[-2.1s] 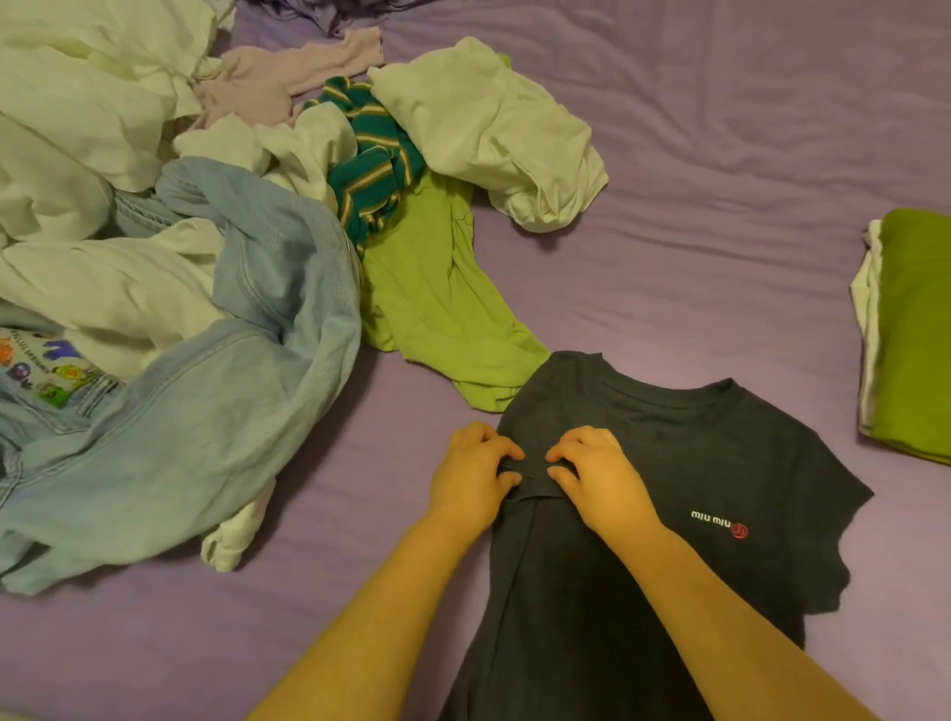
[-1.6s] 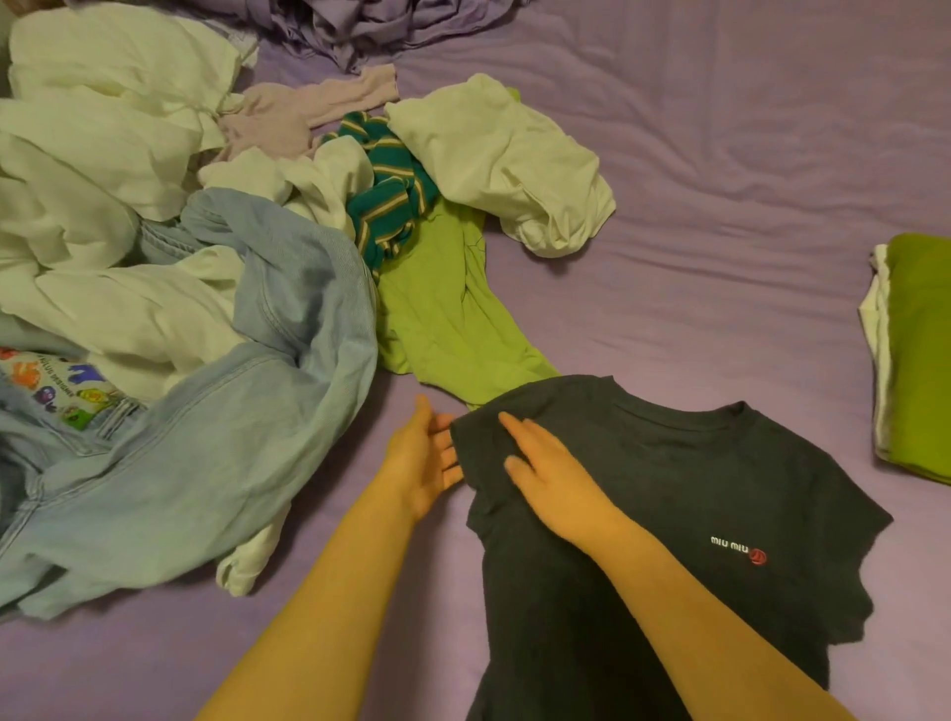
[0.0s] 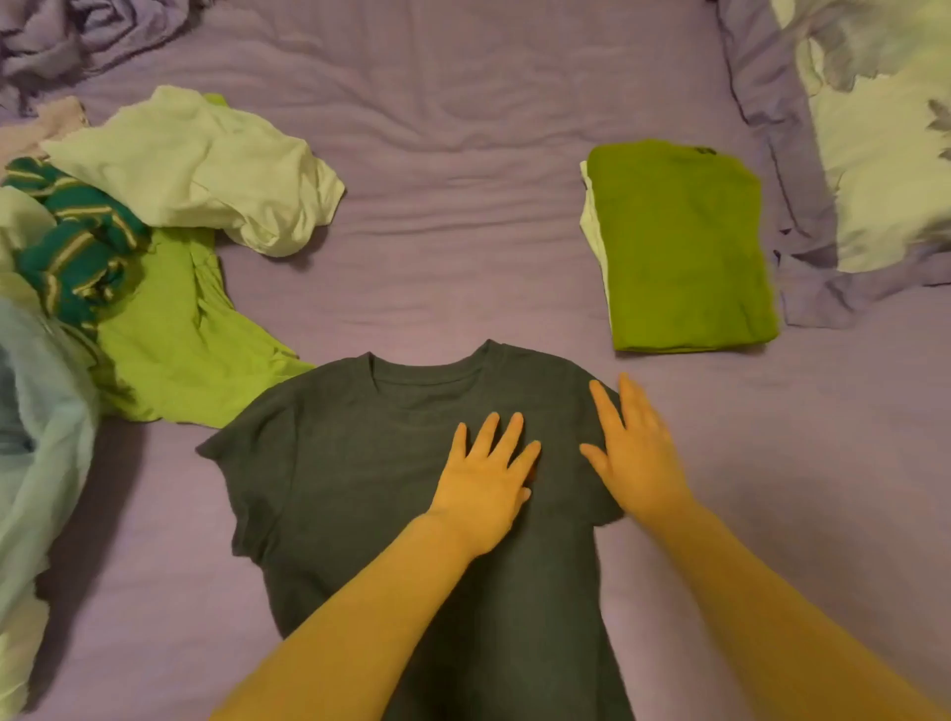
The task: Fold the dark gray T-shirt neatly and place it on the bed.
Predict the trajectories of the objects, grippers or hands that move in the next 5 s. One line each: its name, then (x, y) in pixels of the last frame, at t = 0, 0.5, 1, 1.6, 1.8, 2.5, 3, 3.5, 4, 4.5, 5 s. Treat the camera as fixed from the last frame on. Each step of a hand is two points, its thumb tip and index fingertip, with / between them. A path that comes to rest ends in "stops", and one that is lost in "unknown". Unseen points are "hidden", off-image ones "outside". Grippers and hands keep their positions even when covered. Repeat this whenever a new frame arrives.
dark gray T-shirt: (438, 543) (452, 538) (454, 547) (458, 582) (456, 593) (440, 609) (422, 639) (438, 620) (448, 582) (451, 568) (456, 579)
left hand: (528, 482)/(535, 429) (573, 412)/(556, 365) (566, 420)/(548, 368) (504, 572)/(495, 510) (465, 639)/(460, 569) outside/(295, 719) outside outside outside/(514, 665) (619, 585)/(623, 527) (614, 517)/(591, 478)
right hand: (582, 439)/(599, 378) (617, 400)/(619, 385) (596, 459)/(593, 392) (589, 539)/(591, 519) (530, 637)/(538, 593) (351, 709)/(344, 638) outside/(309, 679) outside/(324, 693) outside/(567, 666) outside/(597, 686) (629, 718)/(633, 697)

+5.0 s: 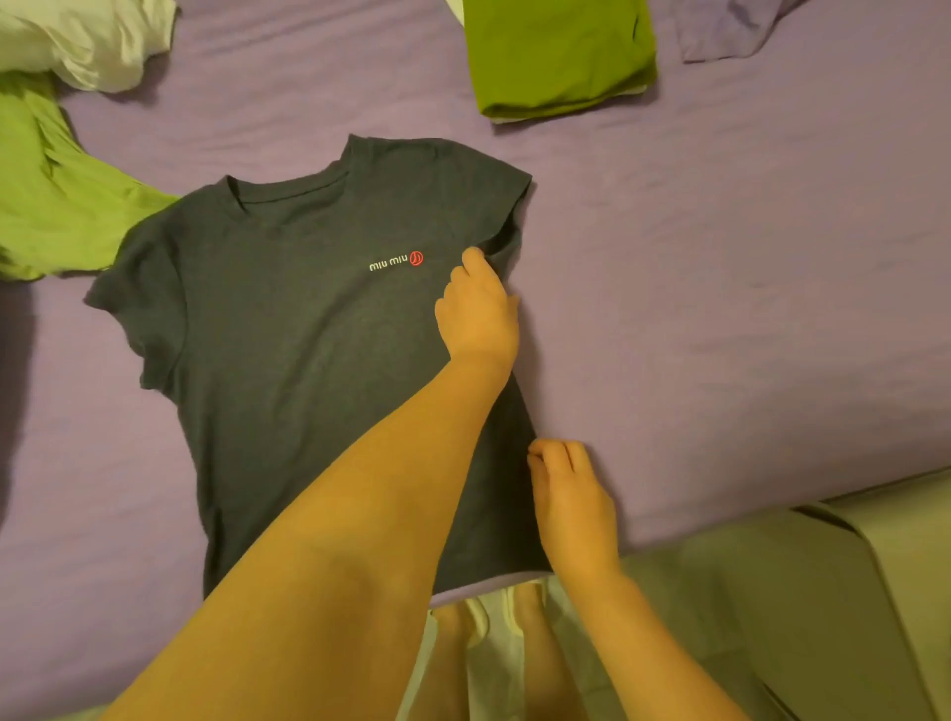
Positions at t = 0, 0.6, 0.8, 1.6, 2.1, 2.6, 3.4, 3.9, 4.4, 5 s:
dark gray T-shirt: (342, 364) (351, 371) (359, 369) (354, 392) (336, 416) (349, 387) (360, 390) (364, 342) (342, 341) (303, 353)
left hand: (502, 292)/(474, 257) (539, 381)/(535, 323) (478, 448)/(476, 387) (289, 580)/(196, 551) (215, 611)/(212, 624) (360, 526)/(343, 466) (391, 348)/(378, 317) (456, 232)/(449, 166) (356, 158)/(369, 143) (245, 266)/(237, 212)
right hand: (530, 466)/(536, 451) (566, 555)/(554, 487) (537, 540)/(514, 476) (409, 580)/(381, 523) (383, 585)/(373, 550) (382, 504)/(368, 453) (426, 339)/(415, 300) (477, 235)/(519, 177) (427, 301)/(400, 247) (300, 273)/(310, 210)

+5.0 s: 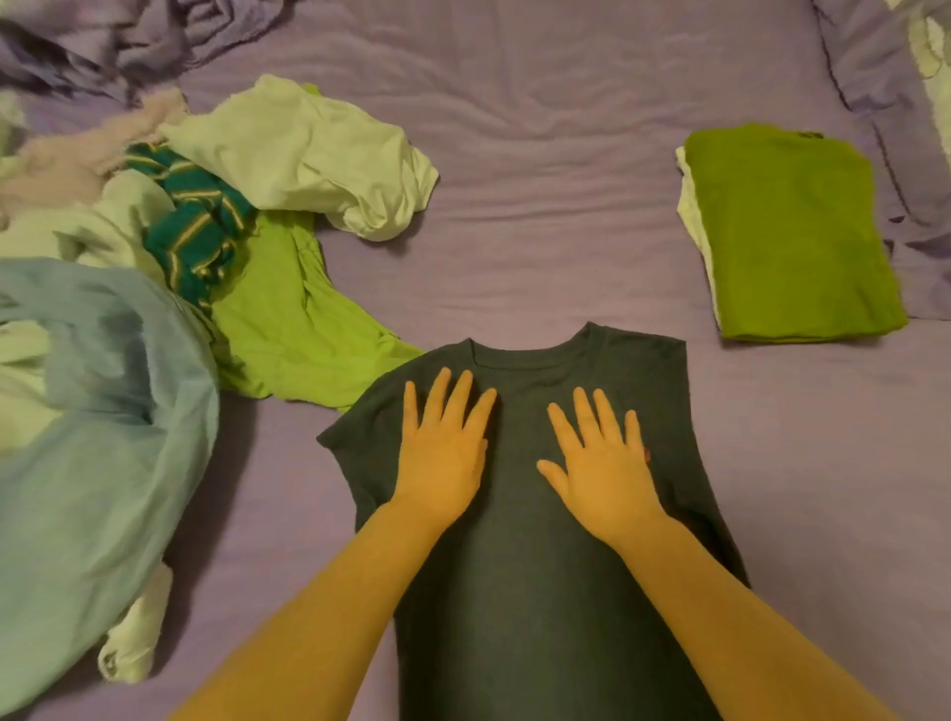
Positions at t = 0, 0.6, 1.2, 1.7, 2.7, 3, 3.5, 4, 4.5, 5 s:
dark gray T-shirt: (535, 543) (541, 524) (548, 531) (565, 536) (573, 592) (570, 588) (574, 592) (574, 516) (569, 485) (551, 473)
left hand: (483, 435)/(486, 383) (347, 401)/(337, 409) (385, 398)/(388, 390) (468, 468)/(433, 415) outside outside outside (542, 523)/(517, 491) (511, 477)/(465, 416) (396, 413)/(388, 420)
right hand: (536, 454)/(553, 393) (392, 435)/(389, 376) (450, 451)/(450, 392) (488, 496)/(481, 437) outside outside outside (610, 517)/(604, 496) (599, 463)/(597, 403) (617, 395)/(609, 354)

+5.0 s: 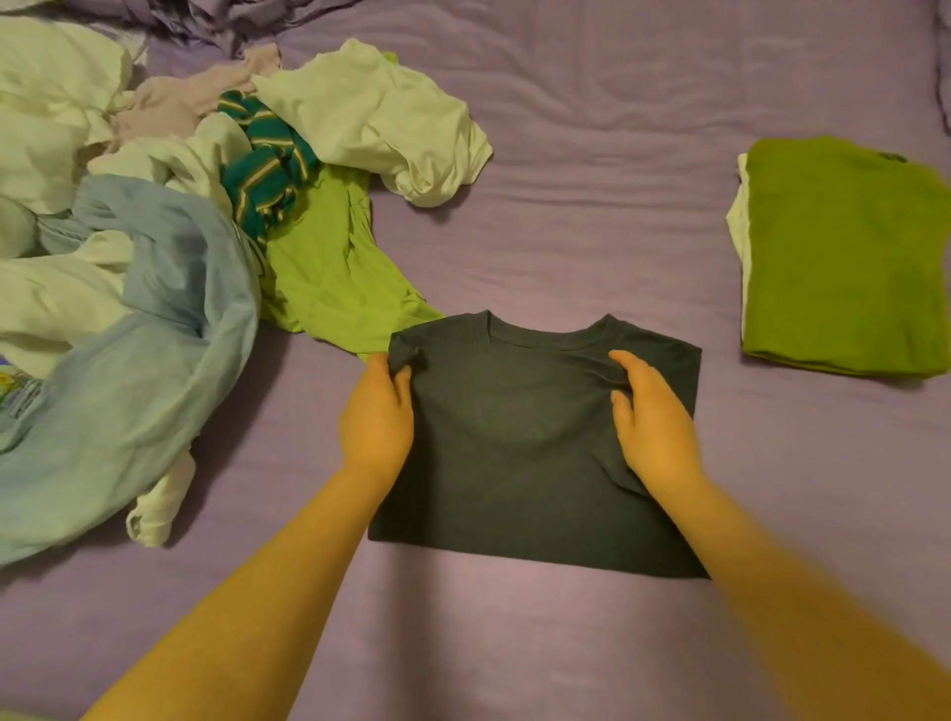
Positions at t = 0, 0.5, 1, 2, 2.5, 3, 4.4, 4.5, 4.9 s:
dark gray T-shirt: (535, 446) (542, 436) (543, 435) (542, 442) (531, 441) (506, 431) (477, 433) (477, 432) (515, 407)
left hand: (401, 363)/(395, 369) (504, 440)/(531, 400) (574, 436)/(567, 364) (561, 334)/(552, 327) (633, 444)/(630, 386) (609, 365)/(616, 357) (426, 410)/(391, 369) (428, 400)/(399, 382) (472, 348)/(479, 341)
right hand: (614, 385)/(615, 346) (577, 440)/(608, 367) (700, 371)/(693, 373) (664, 357)/(677, 326) (664, 389)/(710, 335) (622, 388)/(616, 351) (487, 426)/(533, 366) (492, 428)/(530, 373) (552, 385)/(564, 328)

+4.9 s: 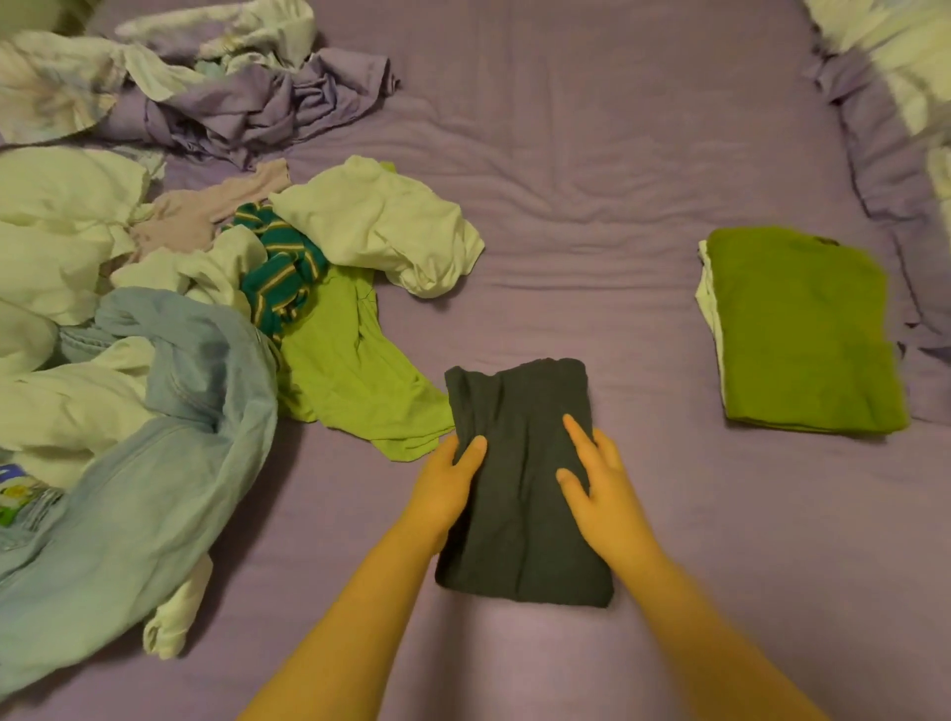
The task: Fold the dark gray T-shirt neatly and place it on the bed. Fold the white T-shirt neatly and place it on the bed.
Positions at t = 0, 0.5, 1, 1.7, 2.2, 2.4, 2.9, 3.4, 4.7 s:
dark gray T-shirt: (523, 483) (725, 371) (747, 354) (779, 337) stops
white T-shirt: (386, 223) (386, 223) (386, 223) (386, 223) (386, 223) (385, 226) (366, 217) (469, 173) hidden
left hand: (483, 435)/(487, 426) (749, 294)/(745, 291) (778, 354)/(732, 301) (578, 373)/(561, 359) (379, 352)/(378, 340) (388, 307)/(389, 294) (373, 260)/(367, 225) outside unknown
right hand: (559, 464)/(565, 411) (839, 333)/(887, 271) (849, 366)/(872, 326) (666, 356)/(652, 334) (474, 322)/(469, 304) (421, 276)/(440, 268) (412, 228)/(404, 225) unknown

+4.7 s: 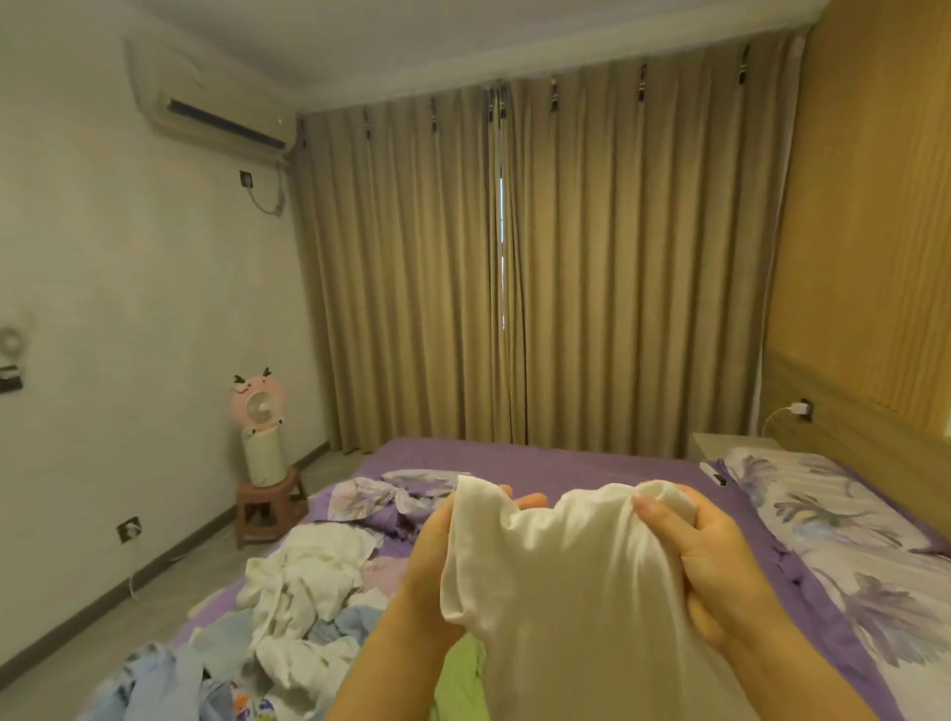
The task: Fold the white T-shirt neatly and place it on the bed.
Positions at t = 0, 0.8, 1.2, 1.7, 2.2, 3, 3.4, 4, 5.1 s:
white T-shirt: (587, 617) (551, 641) (603, 655) (668, 675) (614, 633) (660, 631) (639, 712) (613, 698) outside
left hand: (480, 490)/(519, 497) (570, 477)/(562, 509) (575, 477)/(585, 447) (622, 489)/(614, 491) (625, 445)/(626, 458) (553, 536)/(554, 572) (550, 577)/(557, 563) (515, 533)/(519, 535) (523, 683)/(520, 688)
right hand: (631, 500)/(628, 496) (614, 536)/(616, 506) (592, 491)/(573, 485) (608, 492)/(614, 482) (631, 473)/(626, 443) (691, 431)/(687, 453) (730, 588)/(722, 571) (757, 558)/(738, 552) outside

